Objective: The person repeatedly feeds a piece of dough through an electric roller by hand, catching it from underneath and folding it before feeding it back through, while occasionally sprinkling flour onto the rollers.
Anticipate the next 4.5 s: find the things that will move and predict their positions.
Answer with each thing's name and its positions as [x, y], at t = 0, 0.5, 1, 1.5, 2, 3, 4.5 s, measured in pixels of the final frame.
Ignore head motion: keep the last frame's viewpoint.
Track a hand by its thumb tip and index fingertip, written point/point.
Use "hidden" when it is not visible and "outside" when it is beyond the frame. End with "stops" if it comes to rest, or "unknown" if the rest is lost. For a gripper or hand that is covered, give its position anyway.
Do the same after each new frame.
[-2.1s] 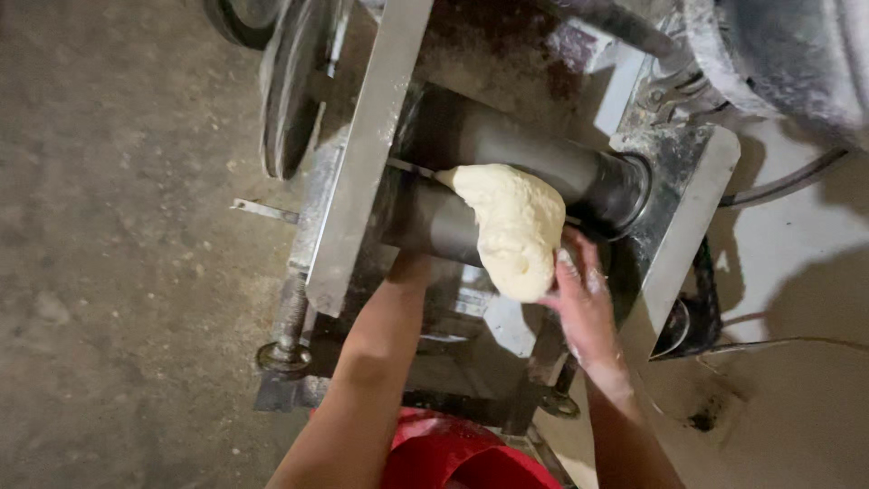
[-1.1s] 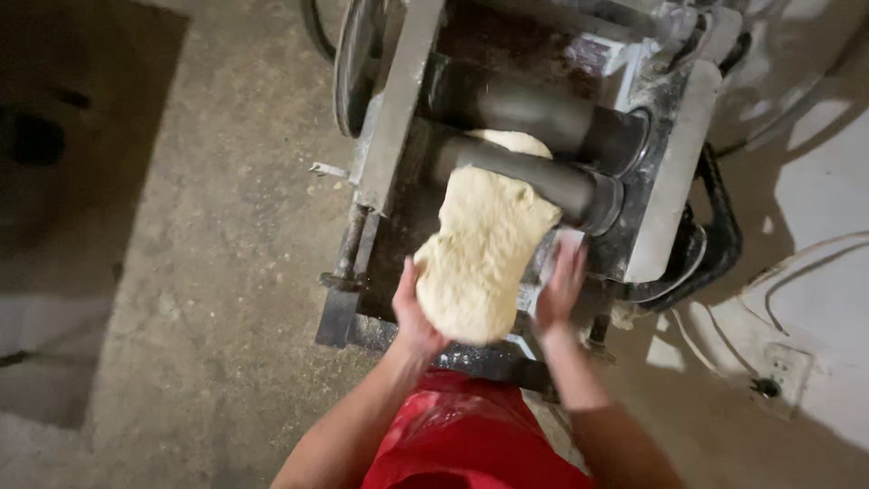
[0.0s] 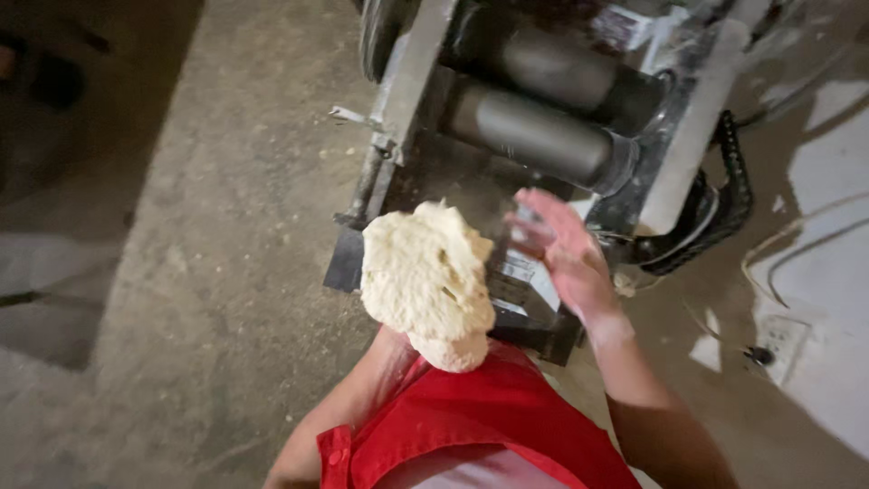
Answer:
pale piece of dough: [428, 281] [519, 218] [581, 164] [547, 40] [524, 106] [526, 216] [556, 97]
left hand: [405, 243]/[464, 240] [447, 192]/[485, 194] [554, 165]/[564, 117] [456, 163]/[469, 171] [470, 119]/[490, 116] [501, 156]/[551, 169] [494, 147]/[509, 160]
right hand: [530, 275]/[511, 217] [570, 181]/[550, 178] [663, 181]/[610, 137] [552, 66]/[544, 15] [516, 71]/[553, 20] [538, 220]/[543, 178] [600, 78]/[543, 79]

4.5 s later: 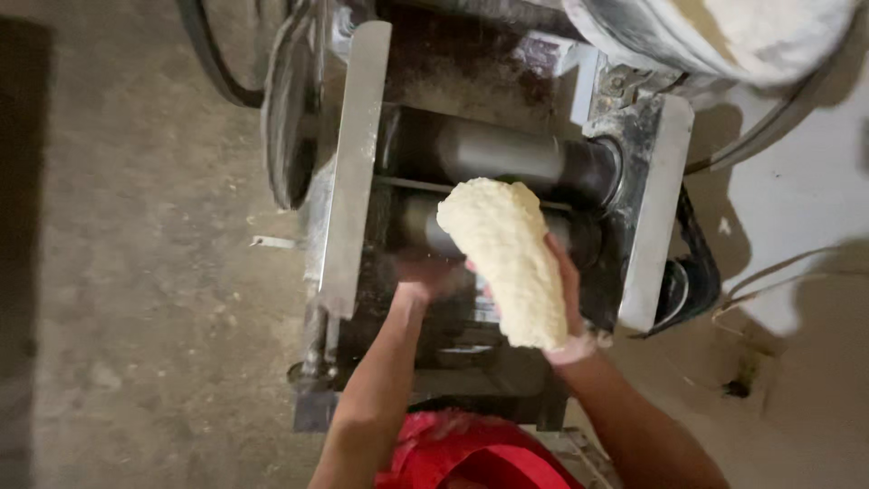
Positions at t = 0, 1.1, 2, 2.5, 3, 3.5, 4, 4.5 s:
pale piece of dough: [511, 255] [474, 328] [439, 478] [479, 274] [465, 212] [437, 296] [518, 383] [546, 390]
left hand: [439, 240]/[457, 245] [430, 351]/[449, 330] outside/[396, 422] [409, 276]/[437, 254] [413, 203]/[429, 193] [409, 323]/[415, 305] [564, 444]/[552, 399] [393, 299]/[409, 284]
right hand: [556, 236]/[491, 230] [519, 341]/[488, 340] [486, 459]/[449, 413] [520, 315]/[502, 251] [473, 271]/[477, 202] [506, 405]/[515, 343] [574, 347]/[506, 326] [616, 361]/[536, 323]

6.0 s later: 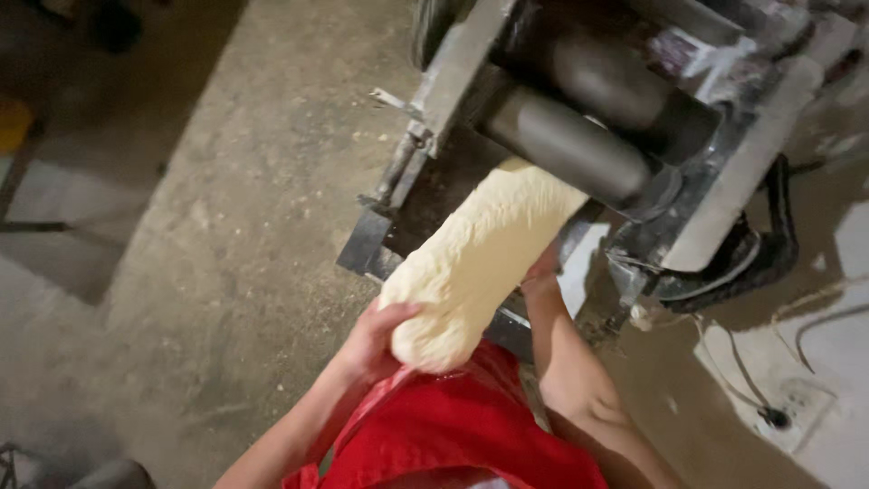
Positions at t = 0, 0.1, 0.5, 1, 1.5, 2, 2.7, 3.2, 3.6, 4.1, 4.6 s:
pale piece of dough: [478, 261] [467, 268] [469, 266] [578, 85] [571, 79] [518, 180] [473, 255] [557, 199] [577, 128] [586, 126] [493, 247]
left hand: [416, 303]/[433, 278] [373, 306]/[408, 281] [407, 245]/[460, 242] [462, 149]/[478, 157] [509, 120]/[526, 120] [487, 199]/[504, 200] [391, 224]/[456, 235] [456, 165]/[483, 163] [507, 144]/[519, 149] [503, 166]/[515, 165] [430, 272]/[452, 267]
right hand: [526, 206]/[504, 196] [532, 194]/[507, 181] [529, 224]/[497, 206] [596, 111]/[618, 63] [576, 120]/[599, 85] [526, 247]/[515, 242] [509, 241]/[497, 202] [596, 210]/[570, 182] [628, 128]/[593, 129] [549, 288]/[549, 280] [519, 195]/[500, 188]

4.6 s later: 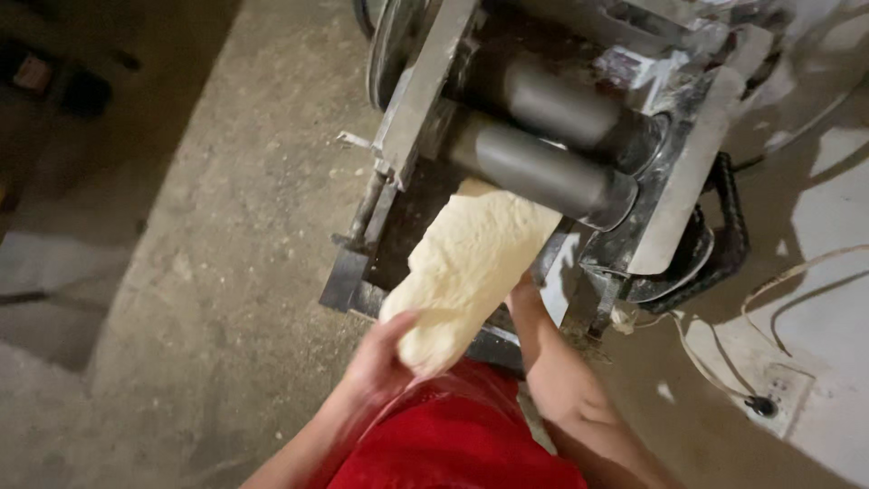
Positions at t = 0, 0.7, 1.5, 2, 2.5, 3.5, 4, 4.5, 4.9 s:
pale piece of dough: [468, 272] [449, 289] [524, 69] [528, 163] [505, 215] [542, 142] [459, 274] [459, 323] [529, 169]
left hand: [408, 305]/[431, 297] [392, 256]/[432, 260] [462, 163]/[485, 166] [465, 172]/[487, 167] [495, 167]/[518, 178] [468, 180]/[484, 174] [400, 329]/[420, 320] [392, 318]/[441, 314] [410, 207]/[457, 203]
right hand: [489, 218]/[470, 212] [483, 254]/[471, 225] [509, 84]/[545, 41] [506, 177]/[527, 139] [512, 231]/[524, 203] [524, 267]/[507, 271] [496, 212]/[478, 207] [516, 245]/[482, 234] [532, 187]/[551, 129]

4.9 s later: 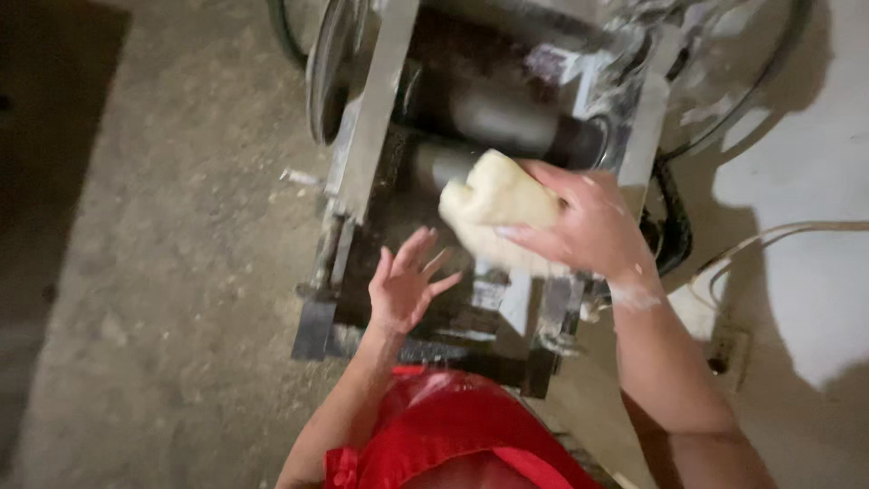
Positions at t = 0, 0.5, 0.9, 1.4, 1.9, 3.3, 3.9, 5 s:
pale piece of dough: [502, 211] [478, 111] [483, 171] [482, 261] [500, 158] [413, 360] [472, 350] [428, 341]
left hand: [382, 253]/[427, 237] [418, 197]/[440, 194] [425, 181]/[442, 175] [462, 206]/[482, 207] [433, 195]/[448, 207] [318, 364]/[394, 351] [288, 301]/[339, 295] [425, 347]/[427, 316]
right hand: [509, 229]/[518, 168] [474, 131]/[499, 73] [472, 199]/[492, 146] [488, 275]/[501, 237] [534, 144]/[503, 143] [483, 295]/[446, 248] [484, 369]/[476, 304] [557, 360]/[571, 331]

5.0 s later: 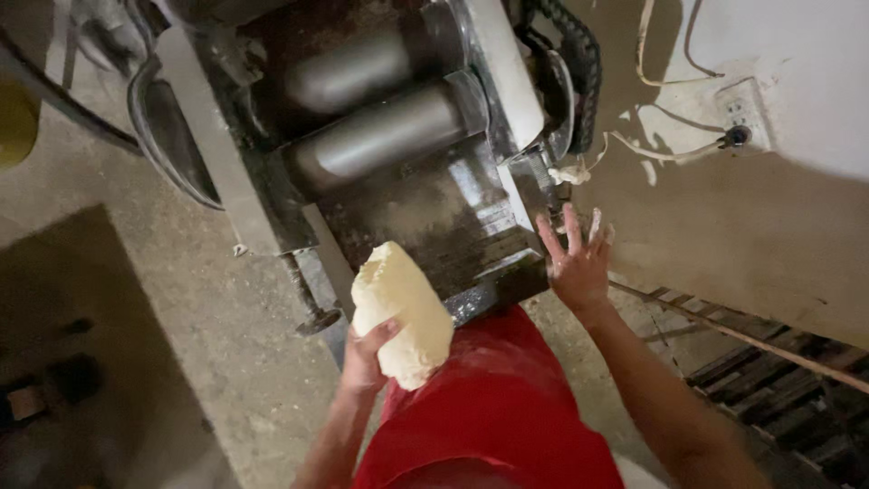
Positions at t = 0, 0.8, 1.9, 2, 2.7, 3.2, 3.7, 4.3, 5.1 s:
pale piece of dough: [401, 315] [441, 295] [296, 103] [293, 106] [384, 225] [373, 151] [420, 119] [397, 224] [376, 132]
left hand: [394, 323]/[392, 294] [412, 307]/[421, 262] [347, 169]/[357, 150] [345, 165]/[353, 147] [346, 229]/[364, 207] [325, 206]/[347, 199] [356, 152]/[371, 138] [365, 208]/[389, 190] [341, 178]/[357, 157]
right hand: [549, 250]/[539, 217] [443, 253]/[413, 230] [296, 130]/[280, 60] [299, 139]/[281, 66] [418, 244]/[408, 184] [413, 154]/[405, 164] [469, 202]/[471, 211] [448, 216]/[455, 194] [445, 141]/[429, 163]

